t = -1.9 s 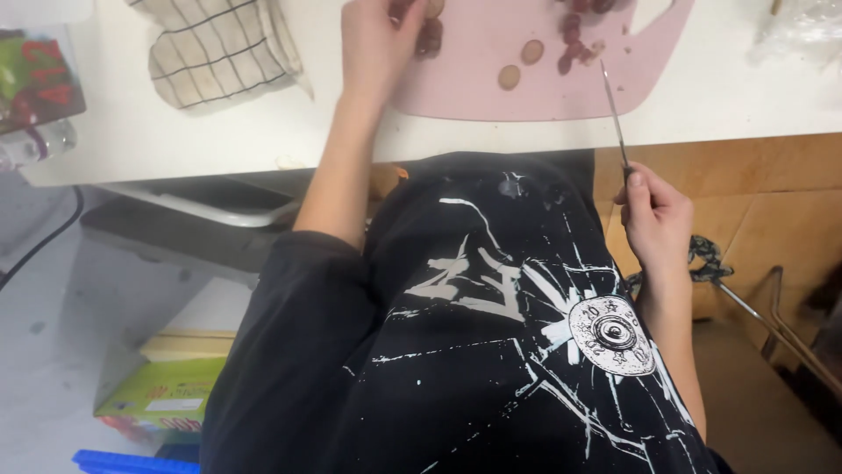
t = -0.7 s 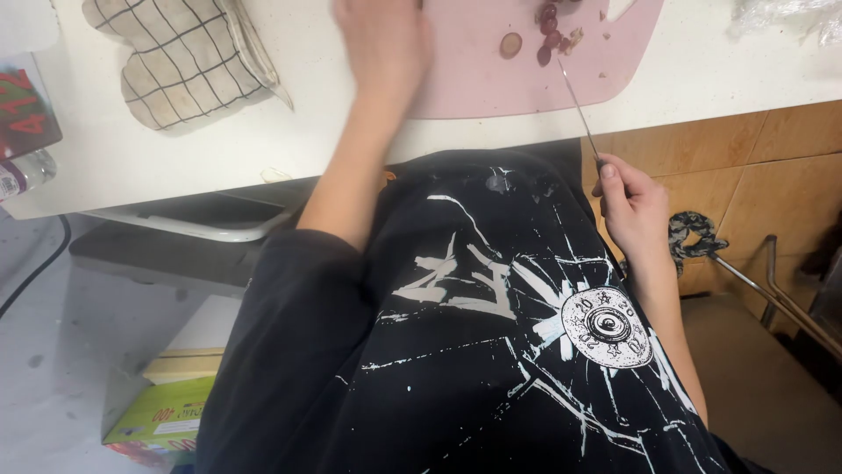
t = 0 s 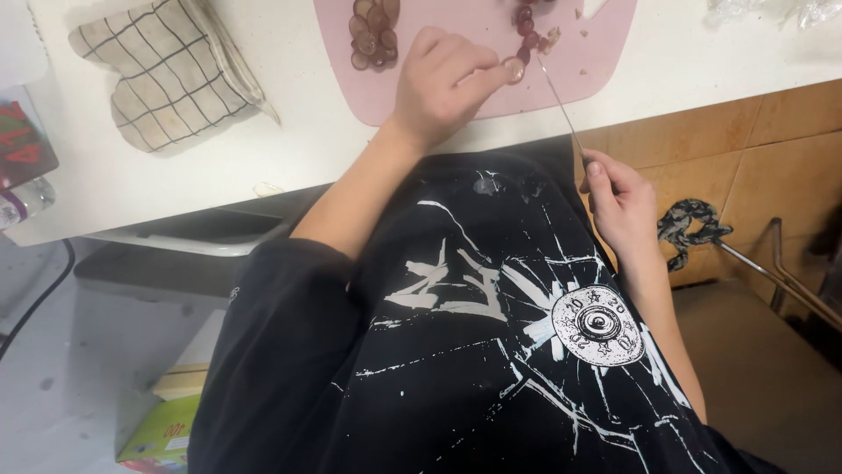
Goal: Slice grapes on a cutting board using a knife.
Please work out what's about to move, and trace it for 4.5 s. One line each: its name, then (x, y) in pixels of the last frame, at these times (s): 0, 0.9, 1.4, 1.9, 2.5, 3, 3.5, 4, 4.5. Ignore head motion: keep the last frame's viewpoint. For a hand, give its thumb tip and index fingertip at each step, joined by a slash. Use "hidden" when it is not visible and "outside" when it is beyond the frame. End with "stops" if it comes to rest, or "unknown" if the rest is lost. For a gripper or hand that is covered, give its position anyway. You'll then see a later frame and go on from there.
black-handled knife: (571, 129) (596, 144) (664, 100) (658, 88) (586, 154) stops
round grape slice: (513, 70) (524, 91) (591, 147) (580, 121) (548, 60) (550, 63) stops
left hand: (502, 76)/(514, 67) (517, 91)/(522, 90) (570, 158)/(583, 150) (562, 124)/(566, 95) (538, 74)/(530, 51) (536, 76)/(535, 58) (538, 76)/(541, 58) stops
right hand: (591, 165)/(583, 155) (616, 184)/(598, 168) (595, 157)/(604, 135) (593, 129)/(614, 104) (595, 202)/(595, 172) stops

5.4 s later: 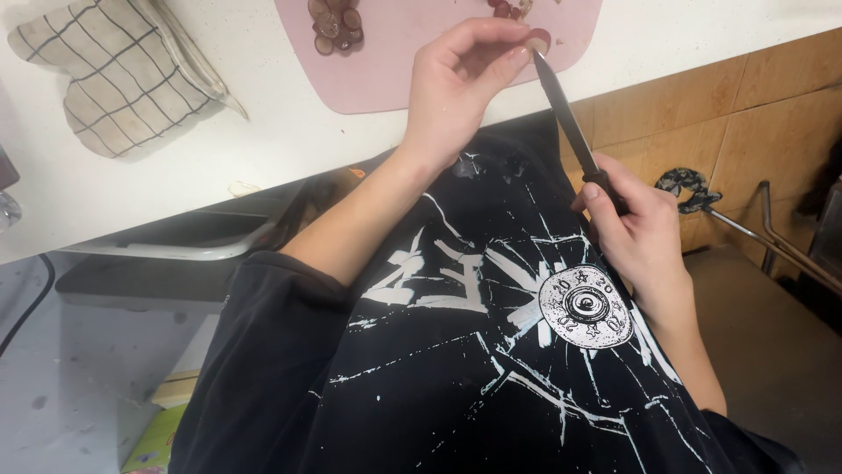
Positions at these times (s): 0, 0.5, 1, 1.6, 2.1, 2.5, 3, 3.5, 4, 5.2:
black-handled knife: (576, 137) (580, 136) (577, 144) (579, 142) (580, 143) (576, 143) (578, 146) (575, 144) (574, 149) (567, 122)
round grape slice: (537, 42) (538, 43) (539, 47) (540, 47) (540, 47) (538, 48) (539, 53) (537, 52) (538, 59) (487, 36)
left hand: (520, 57)/(524, 36) (521, 59)/(526, 36) (521, 60)/(528, 40) (523, 61)/(529, 38) (523, 59)/(530, 36) (521, 59)/(528, 40) (525, 64)/(531, 38) (519, 62)/(530, 42) (519, 66)/(531, 42) (471, 48)/(476, 22)
right hand: (588, 186)/(583, 156) (591, 185)/(586, 155) (589, 190)/(583, 160) (590, 188)/(585, 159) (593, 191)/(586, 162) (588, 189)/(580, 159) (590, 195)/(581, 171) (587, 190)/(580, 161) (591, 198)/(576, 176) (571, 157)/(571, 135)

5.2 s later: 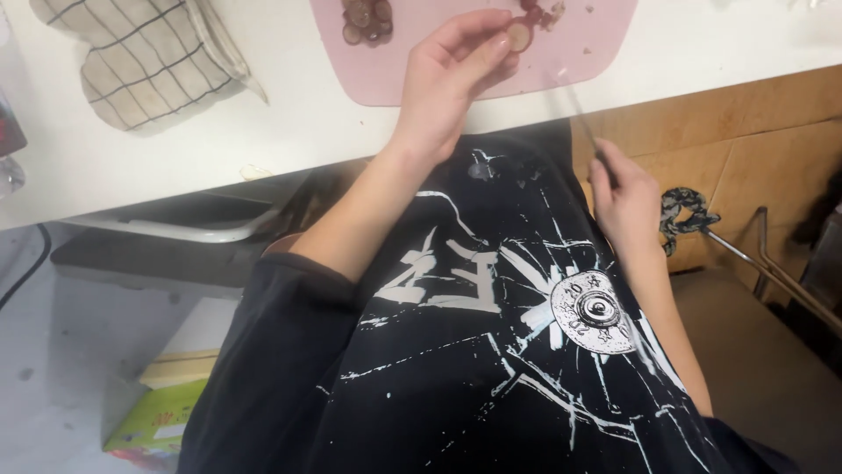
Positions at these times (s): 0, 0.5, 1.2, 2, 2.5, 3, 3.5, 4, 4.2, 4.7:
black-handled knife: (585, 128) (657, 134) (723, 92) (590, 20) outside (656, 104) (655, 103) (668, 69) (652, 64) (676, 72)
round grape slice: (518, 36) (567, 84) (591, 132) hidden hidden hidden hidden hidden hidden hidden
bunch of red grapes: hidden hidden hidden (442, 35) (442, 35) (442, 35) outside (507, 0) (514, 20) (492, 22)
left hand: (501, 46)/(508, 21) (541, 95)/(548, 71) (571, 117)/(586, 125) (476, 95)/(482, 79) (394, 76)/(393, 49) (478, 81)/(499, 46) outside outside outside outside
right hand: (587, 163)/(589, 141) (639, 181)/(622, 161) (604, 142)/(673, 116) (529, 86)/(562, 42) (523, 7)/outside (598, 133)/(623, 114) (601, 144)/(619, 124) (617, 129)/(630, 102) (609, 130)/(622, 98) (625, 132)/(636, 102)

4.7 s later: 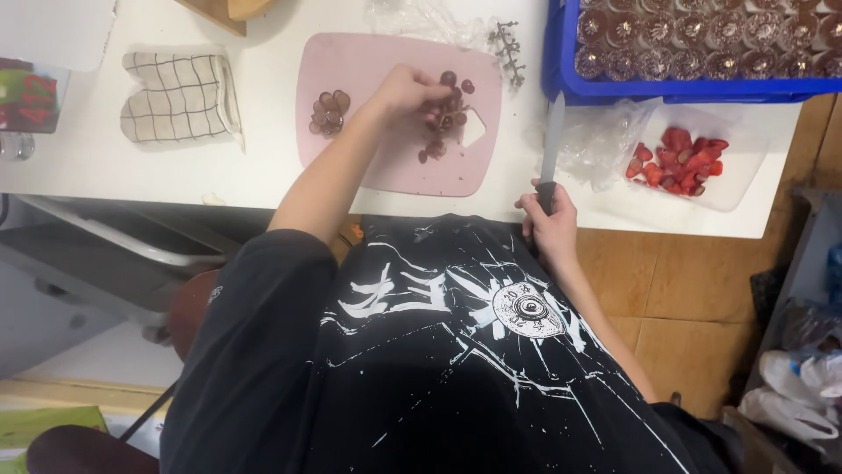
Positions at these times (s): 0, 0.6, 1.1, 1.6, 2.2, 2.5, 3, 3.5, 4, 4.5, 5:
black-handled knife: (550, 165) (554, 162) (513, 162) (456, 164) (449, 152) (447, 151) (457, 162) (451, 158) (446, 145) (444, 148) (450, 162)
bunch of red grapes: (447, 105) (451, 89) (469, 55) (469, 55) hidden hidden hidden hidden hidden hidden hidden
dark red grape: hidden hidden (416, 122) (425, 118) (430, 110) stops
left hand: (445, 89)/(436, 101) (441, 85)/(438, 91) (420, 131)/(416, 112) (430, 123)/(422, 108) stops
right hand: (526, 196)/(532, 183) (529, 195)/(537, 183) (503, 192)/(502, 190) (466, 175)/(451, 184) (457, 168)/(449, 172) (453, 165)/(446, 183) (465, 181)/(456, 187) (460, 174)/(453, 175) (455, 162)/(448, 165) (452, 161)/(448, 178) (460, 180)/(454, 199)

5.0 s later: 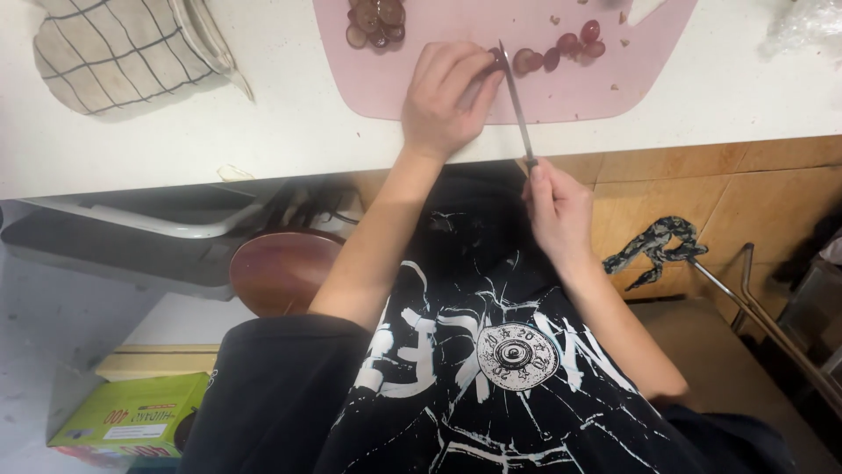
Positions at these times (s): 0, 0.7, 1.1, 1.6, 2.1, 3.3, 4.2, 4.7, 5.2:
black-handled knife: (522, 129) (511, 110) (515, 138) (515, 127) (538, 116) (512, 96) (506, 90) (520, 123) (627, 126)
dark red grape: (495, 59) (490, 57) (490, 62) (490, 60) (491, 51) (488, 44) (480, 39) (474, 30) (481, 30)
left hand: (497, 71)/(488, 56) (489, 70)/(484, 59) (488, 66)/(481, 56) (484, 62)/(480, 48) (492, 57)/(478, 57) (487, 57)/(480, 33) (479, 51)/(471, 36) (477, 36)/(469, 19) (466, 36)/(471, 13)
right hand: (537, 166)/(525, 187) (524, 143)/(509, 144) (530, 175)/(521, 185) (529, 161)/(517, 160) (550, 149)/(534, 168) (525, 129)/(509, 131) (518, 122)/(509, 117) (536, 155)/(531, 156) (634, 162)/(610, 173)

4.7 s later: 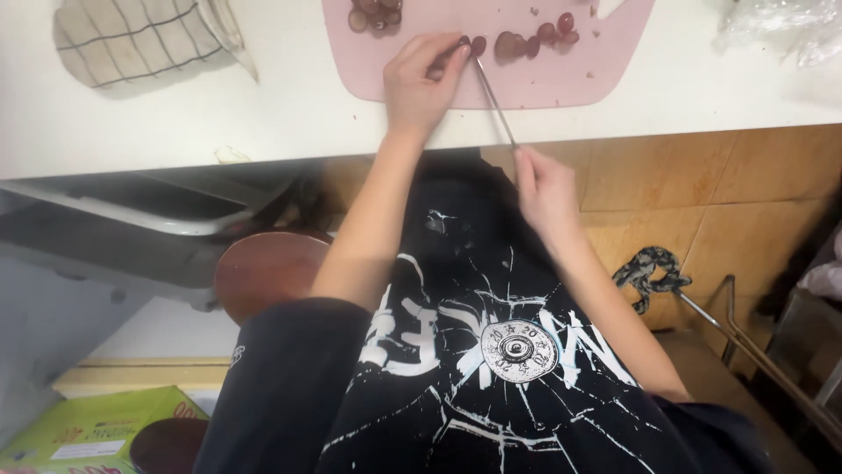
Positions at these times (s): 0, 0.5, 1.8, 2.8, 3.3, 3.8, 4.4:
black-handled knife: (504, 125) (596, 127) (663, 123) (638, 99) (646, 102) (646, 99) (641, 95)
round grape slice: (508, 46) (508, 46) (508, 46) (585, 121) (590, 128) (587, 126) (585, 123)
left hand: (466, 48)/(459, 34) (457, 50)/(461, 32) (541, 75)/(553, 56) (574, 134)/(576, 117) (582, 135)/(590, 129) (578, 133)/(587, 127) (576, 132)/(585, 108)
right hand: (518, 152)/(515, 155) (603, 158)/(584, 171) (663, 156)/(639, 152) (593, 129)/(609, 103) (599, 131)/(620, 105) (597, 138)/(618, 106) (591, 131)/(611, 103)

